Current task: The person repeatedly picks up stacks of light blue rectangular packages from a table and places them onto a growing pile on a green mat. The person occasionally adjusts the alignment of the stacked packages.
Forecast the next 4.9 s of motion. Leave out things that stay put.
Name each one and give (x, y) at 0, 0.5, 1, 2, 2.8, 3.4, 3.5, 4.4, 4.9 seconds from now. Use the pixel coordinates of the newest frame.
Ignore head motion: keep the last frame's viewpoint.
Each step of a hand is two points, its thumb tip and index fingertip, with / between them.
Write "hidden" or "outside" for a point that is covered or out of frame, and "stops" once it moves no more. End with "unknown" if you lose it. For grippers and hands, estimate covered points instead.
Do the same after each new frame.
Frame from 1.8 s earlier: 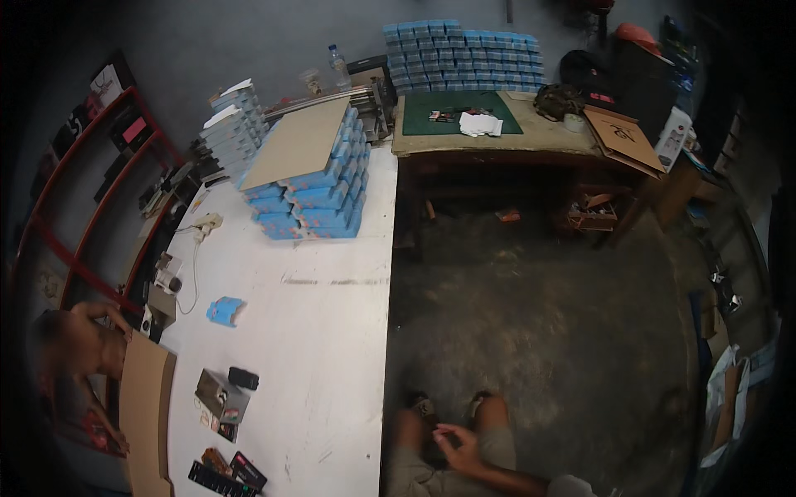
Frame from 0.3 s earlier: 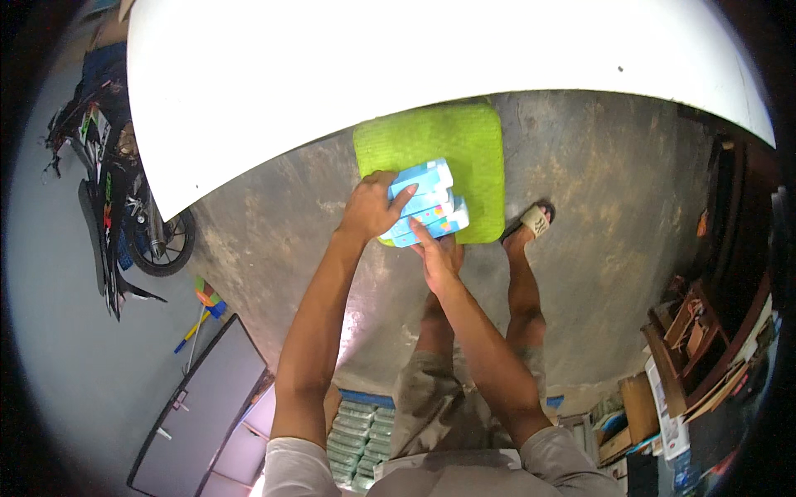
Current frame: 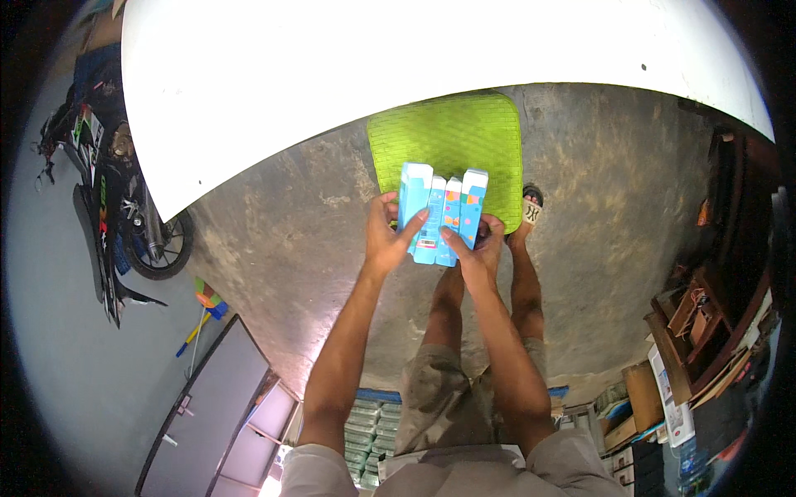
bundle of light blue flat packages: (442, 215) (449, 205) (491, 242) hidden hidden hidden hidden hidden hidden
left hand: (427, 211)/(398, 196) (446, 221)/(416, 196) (481, 257)/(453, 224) unknown
right hand: (444, 232)/(475, 211) (464, 227)/(491, 193) (493, 263)/(527, 229) (753, 372)/(749, 365) unknown

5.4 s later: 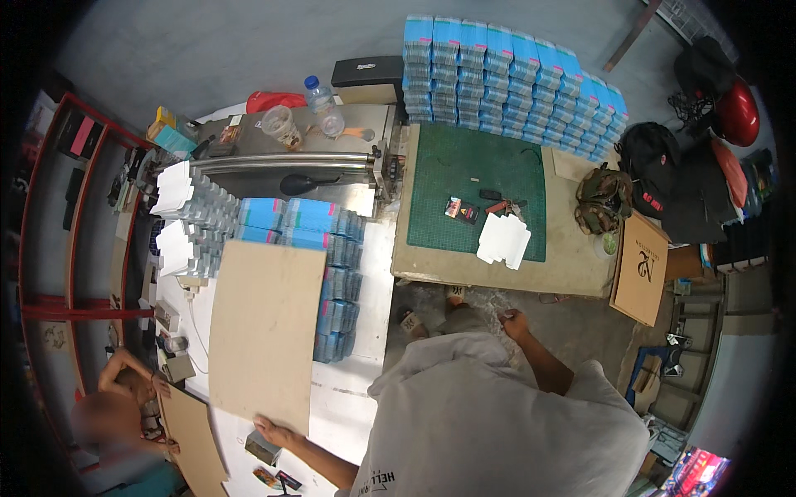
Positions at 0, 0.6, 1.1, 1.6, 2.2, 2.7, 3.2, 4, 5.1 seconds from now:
plain beige cardboard sheet: (266, 333) (455, 277) (579, 245) (624, 294) (640, 275) stops
small camouflage bag: (603, 200) (603, 200) (603, 200) (603, 200) (598, 199) (585, 206) (598, 204) (611, 162) (621, 157)
left hand: (255, 417)/(256, 410) (345, 346)/(335, 333) (539, 240)/(536, 223) (563, 222)/(546, 211) (573, 197)/(570, 191) (563, 232)/(560, 203) (590, 249)/(593, 224) (560, 233)/(543, 216) (528, 258)/(510, 246)
right hand: (499, 316)/(506, 315) (559, 224)/(531, 235) (625, 281)/(623, 277) (614, 343)/(608, 341) (613, 300)/(614, 301) (583, 202)/(589, 219) (588, 216)/(589, 220) (609, 171)/(616, 174) (604, 187)/(607, 176)

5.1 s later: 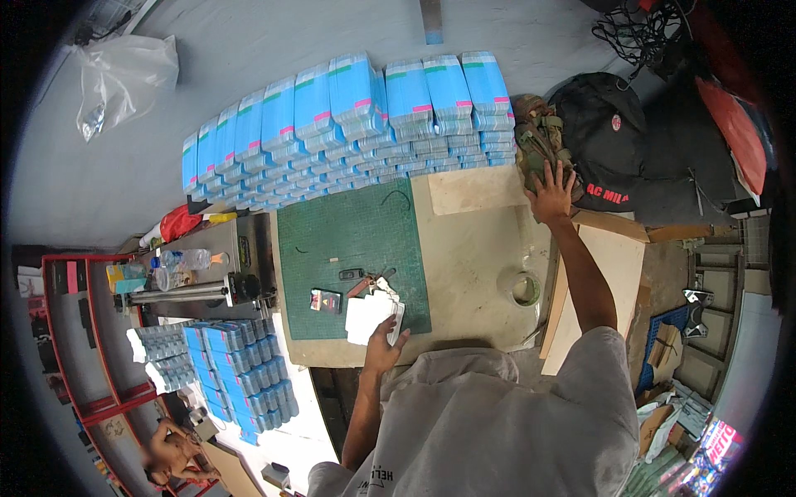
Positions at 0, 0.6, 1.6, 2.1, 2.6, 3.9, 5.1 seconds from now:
small camouflage bag: (542, 147) (542, 164) stops
left hand: (408, 333)/(392, 317) (366, 418)/(364, 420) (348, 410)/(344, 409) (330, 399)/(330, 400) (342, 404)/(343, 405) (332, 394)/(335, 396) (357, 379)/(357, 380)
right hand: (527, 194)/(533, 174) (481, 191)/(485, 162) (409, 201)/(410, 172) (362, 207)/(369, 182) (308, 222)/(309, 199) (332, 206)/(334, 185) (472, 182)/(481, 153)

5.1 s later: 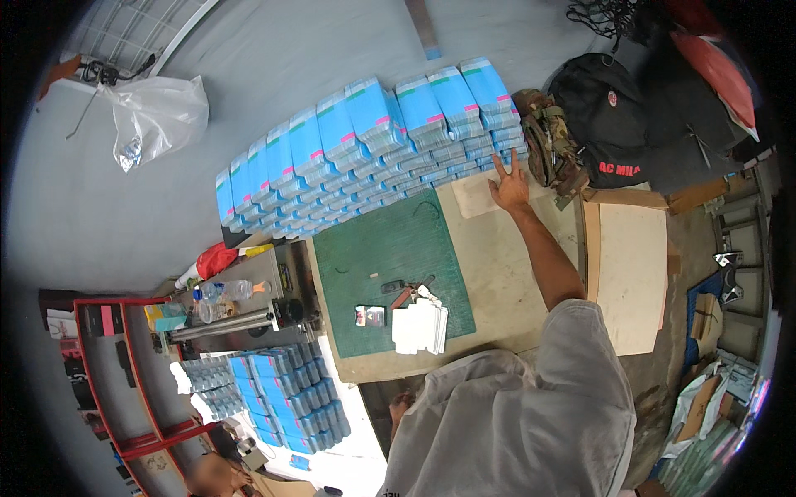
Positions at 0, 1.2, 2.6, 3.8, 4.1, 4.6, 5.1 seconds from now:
left hand: (407, 392)/(407, 393) (408, 396)/(410, 394) (389, 404)/(393, 405) (383, 393)/(384, 390) (390, 392)/(393, 389) (401, 384)/(405, 383) (407, 377)/(408, 377)
right hand: (492, 184)/(496, 154) (399, 214)/(386, 180) (313, 250)/(297, 221) (351, 211)/(342, 185) (380, 208)/(368, 176) (434, 186)/(429, 153) (478, 164)/(480, 133)

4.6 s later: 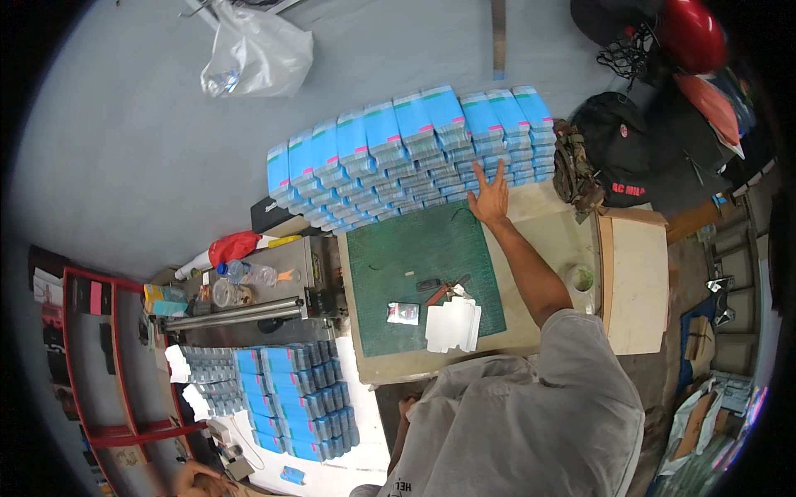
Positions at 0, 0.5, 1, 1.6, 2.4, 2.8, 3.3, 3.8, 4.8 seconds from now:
left hand: (415, 394)/(418, 393) (422, 386)/(421, 387) (434, 382)/(431, 384) (435, 392)/(431, 393) (403, 398)/(406, 397) (399, 410)/(402, 409) (396, 412)/(399, 412) (395, 412)/(393, 407) (405, 415)/(407, 417)
right hand: (475, 193)/(476, 162) (514, 178)/(520, 149) (520, 187)/(519, 154) (479, 180)/(473, 147) (414, 201)/(408, 165) (374, 213)/(367, 177) (330, 223)/(315, 195) (344, 215)/(318, 191) (370, 247)/(367, 224)

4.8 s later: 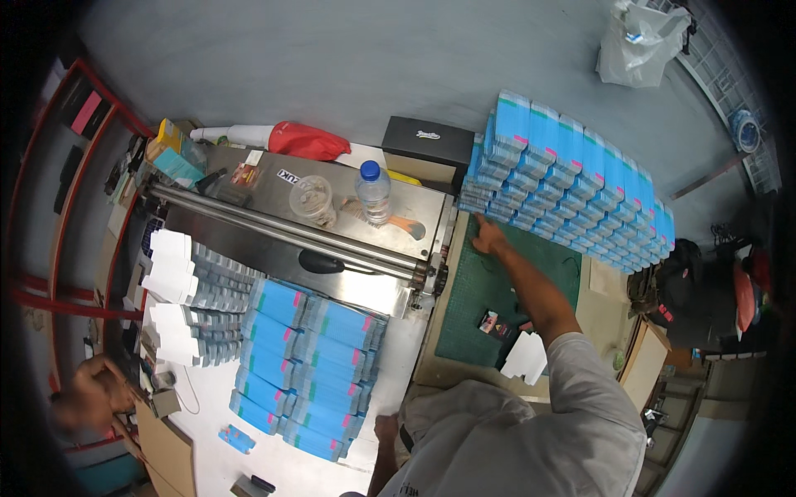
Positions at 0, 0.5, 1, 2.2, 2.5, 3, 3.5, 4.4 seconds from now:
left hand: (397, 414)/(395, 416) (402, 413)/(385, 420) (400, 407)/(380, 418) (390, 418)/(384, 420) (386, 427)/(377, 412) (507, 491)/(513, 471) (496, 488)/(504, 474) (482, 464)/(486, 439)
right hand: (471, 238)/(477, 213) (457, 233)/(475, 201) (468, 227)/(484, 192) (463, 210)/(486, 172) (458, 212)/(475, 178) (454, 218)/(473, 178) (452, 217)/(469, 177) (497, 188)/(513, 156)

